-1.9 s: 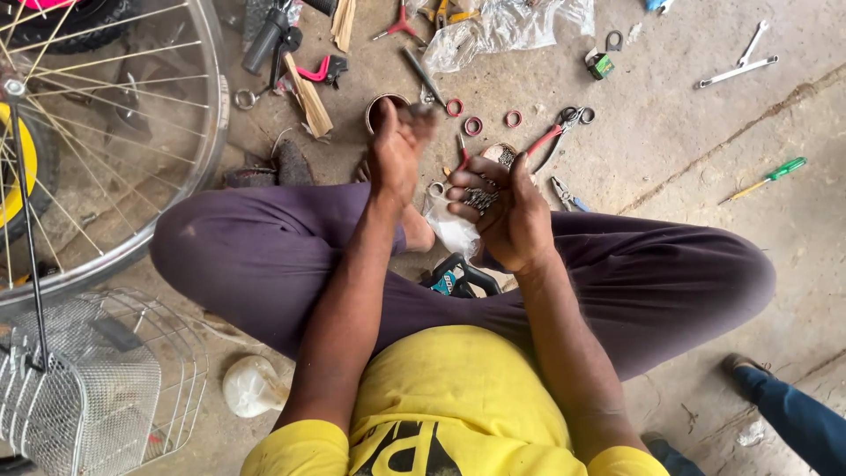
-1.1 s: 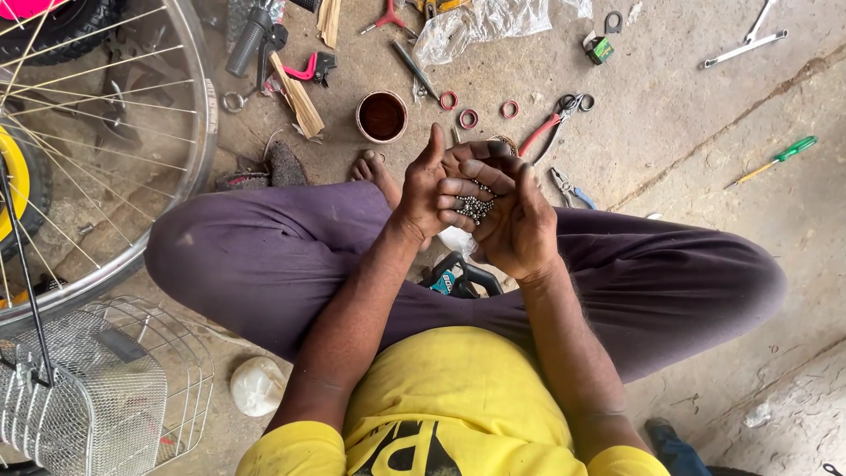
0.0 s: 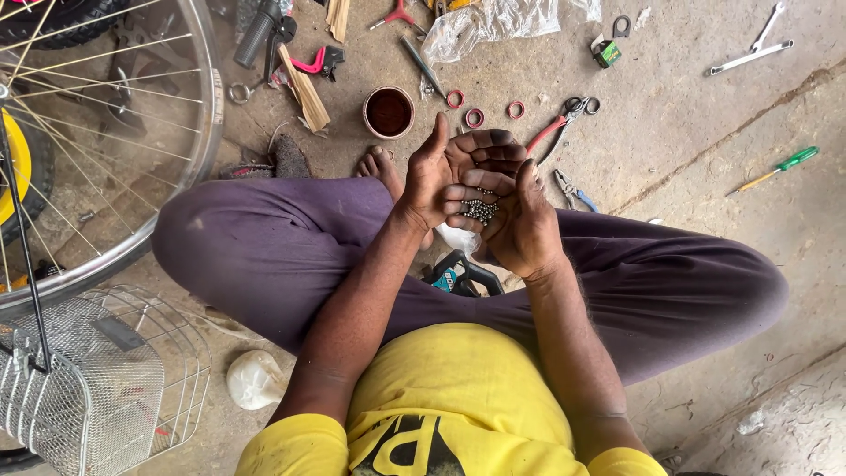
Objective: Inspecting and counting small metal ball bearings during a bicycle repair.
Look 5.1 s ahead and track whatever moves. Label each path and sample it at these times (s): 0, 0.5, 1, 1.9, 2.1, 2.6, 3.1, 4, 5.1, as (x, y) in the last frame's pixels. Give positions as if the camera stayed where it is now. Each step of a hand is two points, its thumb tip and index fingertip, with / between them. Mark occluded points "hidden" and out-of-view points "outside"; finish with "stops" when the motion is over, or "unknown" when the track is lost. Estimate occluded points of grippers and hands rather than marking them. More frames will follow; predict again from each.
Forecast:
handful of small metal ball bearings: (478, 210) (530, 169) (530, 176) (472, 201) (474, 202) (473, 201) (523, 173) (524, 176) (467, 196)
left hand: (433, 115)/(506, 137) (392, 94)/(407, 104) (402, 86)/(402, 93) (416, 109)/(495, 119) (418, 110)/(497, 121) (426, 112)/(501, 123) (416, 94)/(431, 122) (420, 81)/(425, 110) (424, 97)/(486, 109)
right hand: (536, 162)/(464, 180) (575, 134)/(528, 137) (560, 143)/(526, 144) (495, 186)/(466, 164) (490, 185)/(469, 167) (488, 180)/(468, 169) (565, 140)/(517, 151) (546, 148)/(522, 143) (485, 187)/(462, 162)

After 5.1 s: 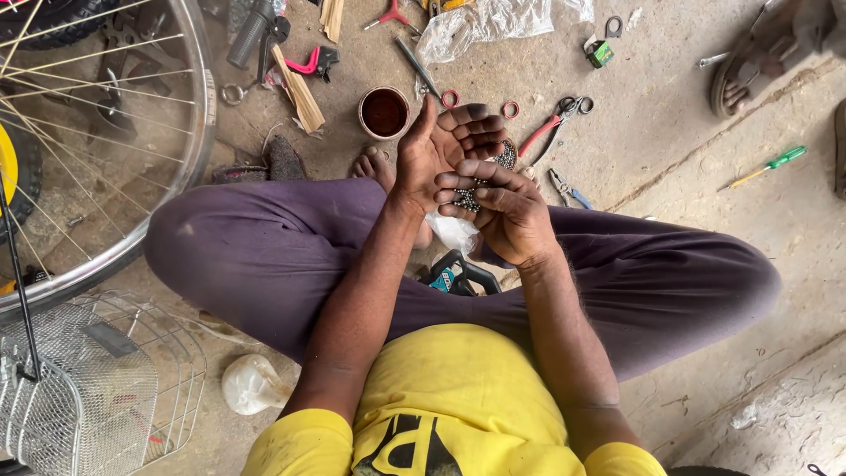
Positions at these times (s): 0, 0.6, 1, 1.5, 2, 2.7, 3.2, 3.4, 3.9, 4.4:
handful of small metal ball bearings: (465, 198) (463, 196) (468, 198) (464, 198) (470, 198) (478, 193) (507, 177) (488, 183) (477, 192) (481, 192)
left hand: (421, 98)/(484, 110) (430, 99)/(493, 115) (433, 100)/(501, 122) (426, 97)/(491, 113) (438, 101)/(501, 123) (431, 95)/(475, 121) (377, 88)/(386, 88) (386, 90)/(390, 88) (413, 91)/(429, 95) (422, 92)/(450, 101)
right hand: (484, 190)/(461, 164) (474, 178)/(457, 164) (496, 154)/(459, 168) (478, 184)/(456, 168) (492, 159)/(457, 170) (518, 142)/(467, 169) (553, 137)/(505, 147) (517, 170)/(490, 148) (496, 188)/(474, 158) (492, 161)/(470, 160)

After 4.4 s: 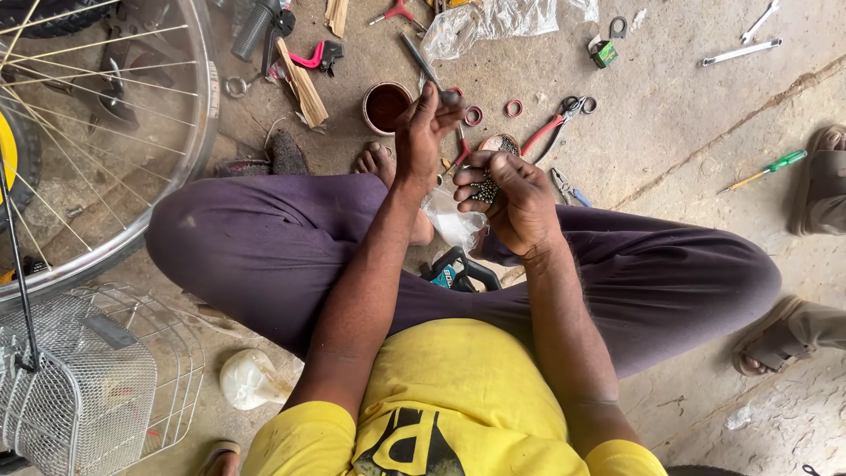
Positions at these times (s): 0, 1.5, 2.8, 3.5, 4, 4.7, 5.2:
handful of small metal ball bearings: (484, 190) (476, 188) (472, 189) (472, 187) (471, 185) (475, 193) (507, 177)
left hand: (426, 89)/(454, 98) (439, 94)/(490, 111) (440, 96)/(500, 117) (443, 99)/(502, 118) (443, 100)/(502, 117) (451, 103)/(507, 123) (433, 99)/(497, 116)
right hand: (496, 159)/(474, 158) (490, 162)/(469, 155) (496, 167)/(463, 153) (488, 161)/(466, 153) (480, 170)/(465, 156) (480, 162)/(467, 165) (562, 128)/(502, 153)

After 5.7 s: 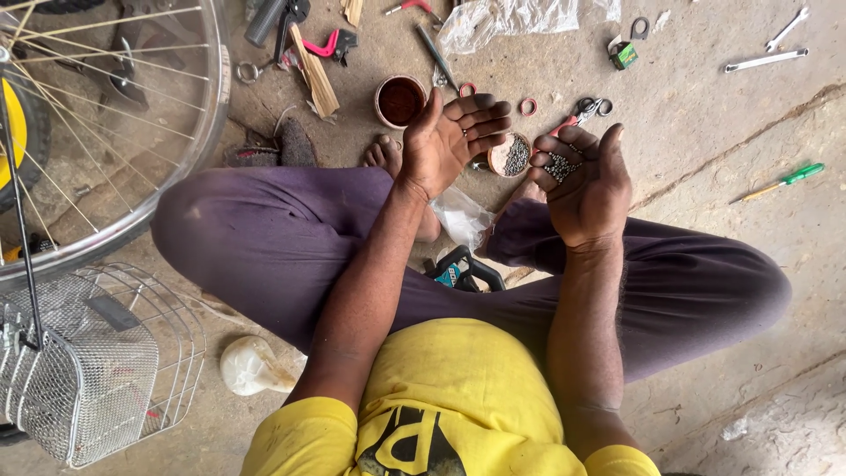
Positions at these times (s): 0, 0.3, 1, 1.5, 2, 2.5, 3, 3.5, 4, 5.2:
handful of small metal ball bearings: (558, 167) (555, 167) (534, 182) (548, 190) (513, 191) (497, 193) (496, 194) (489, 195) stops
left hand: (431, 93)/(494, 102) (413, 80)/(462, 87) (440, 79)/(431, 97) (446, 71)/(438, 82) (459, 86)/(493, 94) (452, 92)/(508, 108) (459, 95)/(515, 112) (468, 98)/(527, 123) (460, 95)/(519, 116) (459, 94)/(516, 114)
right hand: (627, 131)/(566, 133) (615, 131)/(561, 133) (600, 141)/(533, 146) (602, 156)/(557, 147) (561, 155)/(514, 155) (529, 176)/(494, 154) (518, 169)/(493, 158) (509, 193)/(483, 160) (495, 188)/(481, 159) (501, 172)/(485, 160)

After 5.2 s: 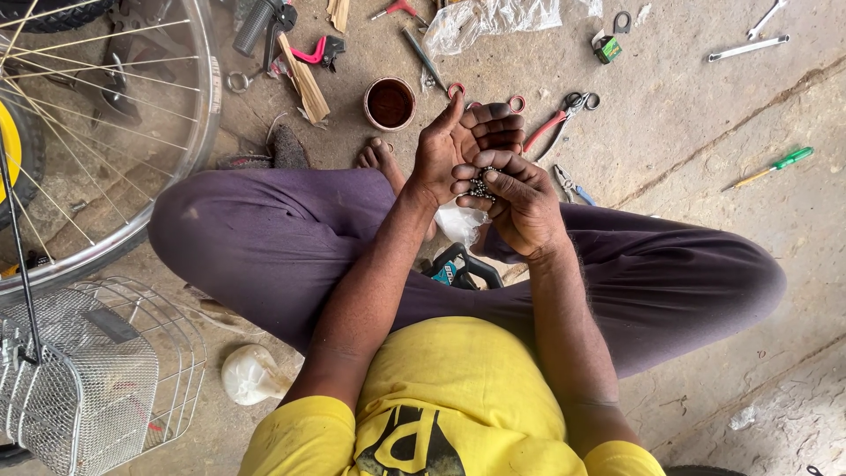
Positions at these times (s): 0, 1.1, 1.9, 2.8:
handful of small metal ball bearings: (480, 188) (533, 175) (520, 178) (526, 174)
left hand: (450, 94)/(507, 111) (438, 89)/(507, 103) (470, 126)/(489, 108) (350, 95)/(367, 97)
right hand: (495, 169)/(478, 157) (569, 146)/(531, 148) (541, 179)/(523, 143) (556, 152)/(528, 141)

